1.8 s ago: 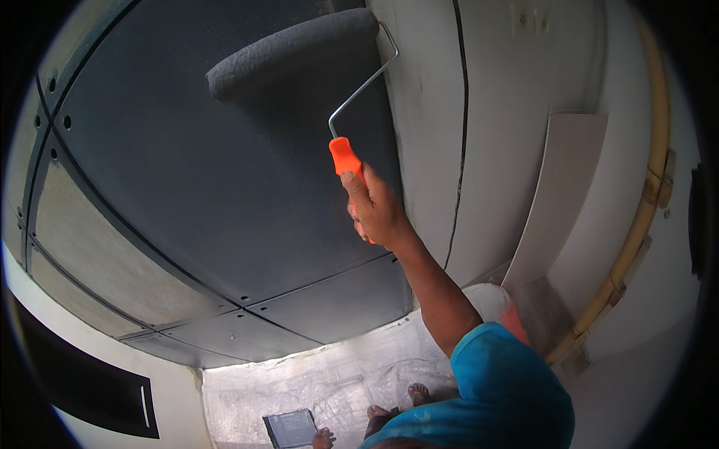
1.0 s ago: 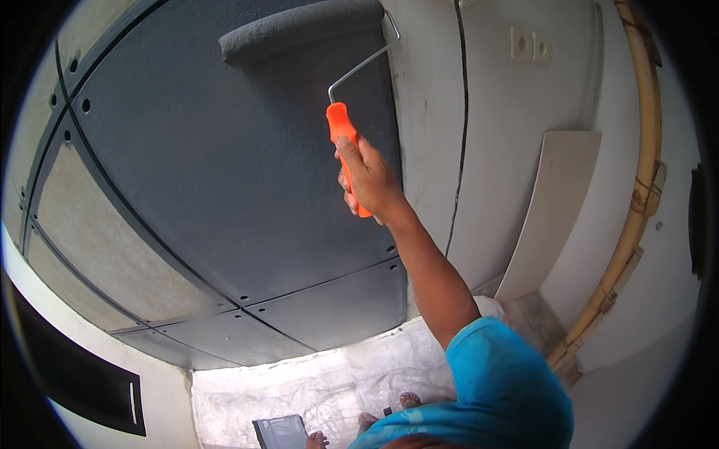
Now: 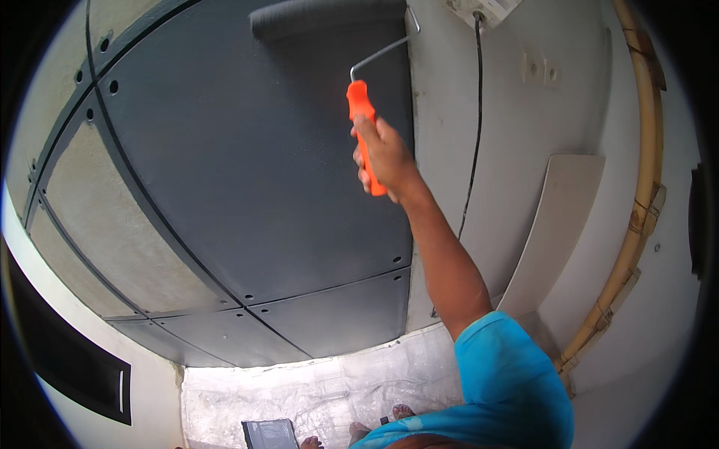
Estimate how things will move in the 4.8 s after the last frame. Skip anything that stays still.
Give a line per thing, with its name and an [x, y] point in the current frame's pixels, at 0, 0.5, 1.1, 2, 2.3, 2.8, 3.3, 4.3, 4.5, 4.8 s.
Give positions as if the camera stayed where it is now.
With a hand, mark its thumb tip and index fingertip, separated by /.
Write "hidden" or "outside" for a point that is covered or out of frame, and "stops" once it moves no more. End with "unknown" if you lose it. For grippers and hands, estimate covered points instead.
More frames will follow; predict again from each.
paint roller with orange handle: [357, 86] [327, 139] [350, 302] [345, 333] [332, 295] [247, 149] [210, 139] [307, 344] [308, 349] [297, 346]
left hand: [320, 431]/[321, 427] [318, 438]/[320, 439] outside outside outside [268, 425]/[274, 426] [285, 437]/[287, 438] outside outside outside
right hand: [358, 114]/[356, 137] [319, 165]/[317, 185] [347, 320]/[346, 324] [343, 347]/[345, 352] [329, 314]/[331, 318] [247, 175]/[257, 192] [207, 166]/[220, 183] [304, 354]/[307, 364] [303, 359]/[306, 368] [294, 356]/[297, 365]

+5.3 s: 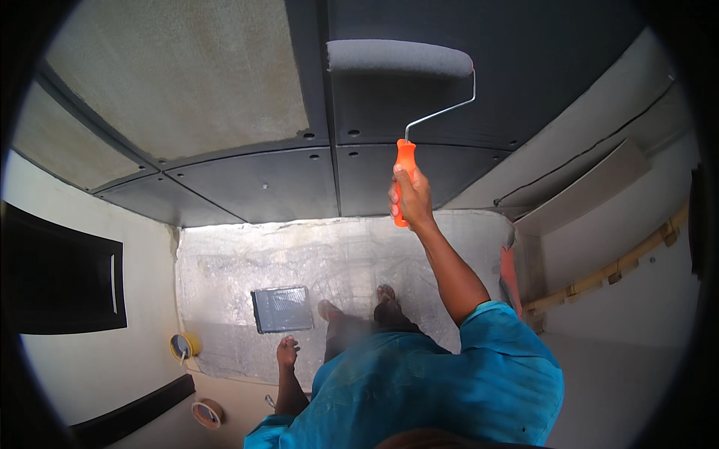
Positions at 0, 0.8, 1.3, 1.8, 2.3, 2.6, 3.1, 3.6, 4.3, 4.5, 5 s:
paint roller with orange handle: [406, 145] hidden outside hidden outside [261, 91] [296, 190] [301, 198] [278, 158] [268, 116] outside
left hand: [290, 335]/[293, 337] [300, 319]/[302, 320] [303, 327]/[300, 326] [291, 337]/[290, 334] [270, 337]/[274, 338] [265, 346]/[268, 346] [271, 365]/[275, 366] [279, 374]/[282, 373] [275, 377]/[278, 376] [267, 376]/[271, 377] [254, 344]/[253, 342]

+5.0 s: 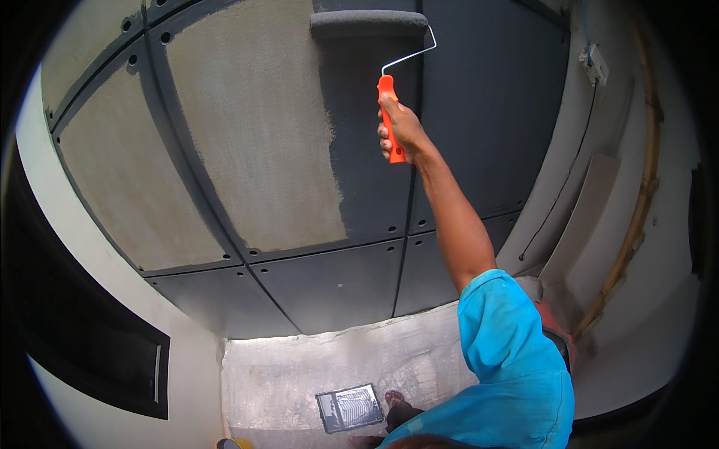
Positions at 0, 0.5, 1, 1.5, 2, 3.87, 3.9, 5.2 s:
paint roller with orange handle: [385, 81] [383, 50] [387, 81] [377, 227] [372, 287] [298, 107] [299, 120] [346, 297]
left hand: [332, 436]/[330, 435] [338, 443]/[334, 442] [323, 441]/[326, 442] [299, 447]/outside outside [295, 444]/[302, 448] [293, 445]/[301, 448] outside
right hand: [382, 92]/[382, 115] [379, 65]/[375, 85] [387, 95]/[382, 117] [377, 237]/[372, 253] [370, 294]/[370, 307] [291, 118]/[294, 138] [292, 134]/[294, 153] [346, 309]/[346, 312]

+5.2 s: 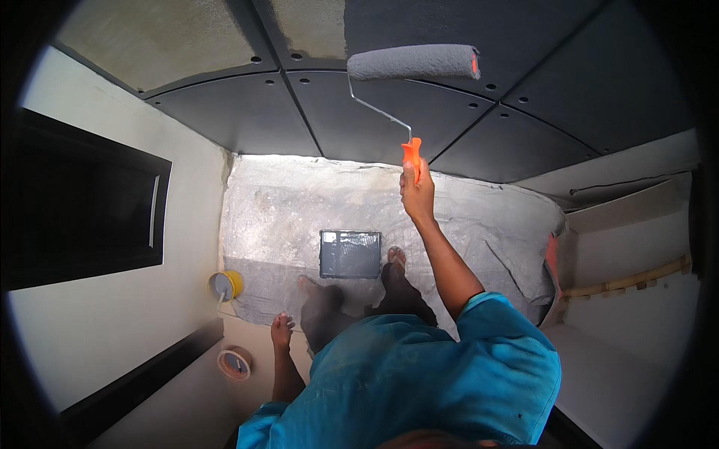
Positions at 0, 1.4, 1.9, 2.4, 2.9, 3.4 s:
paint roller with orange handle: [411, 145] outside hidden hidden outside [346, 105]
left hand: [285, 314]/[289, 315] [273, 273]/[275, 273] [279, 265]/[281, 263] [271, 275]/[274, 273] [260, 290]/[264, 292] [254, 307]/[259, 309]
right hand: [407, 161]/[404, 163] outside unknown

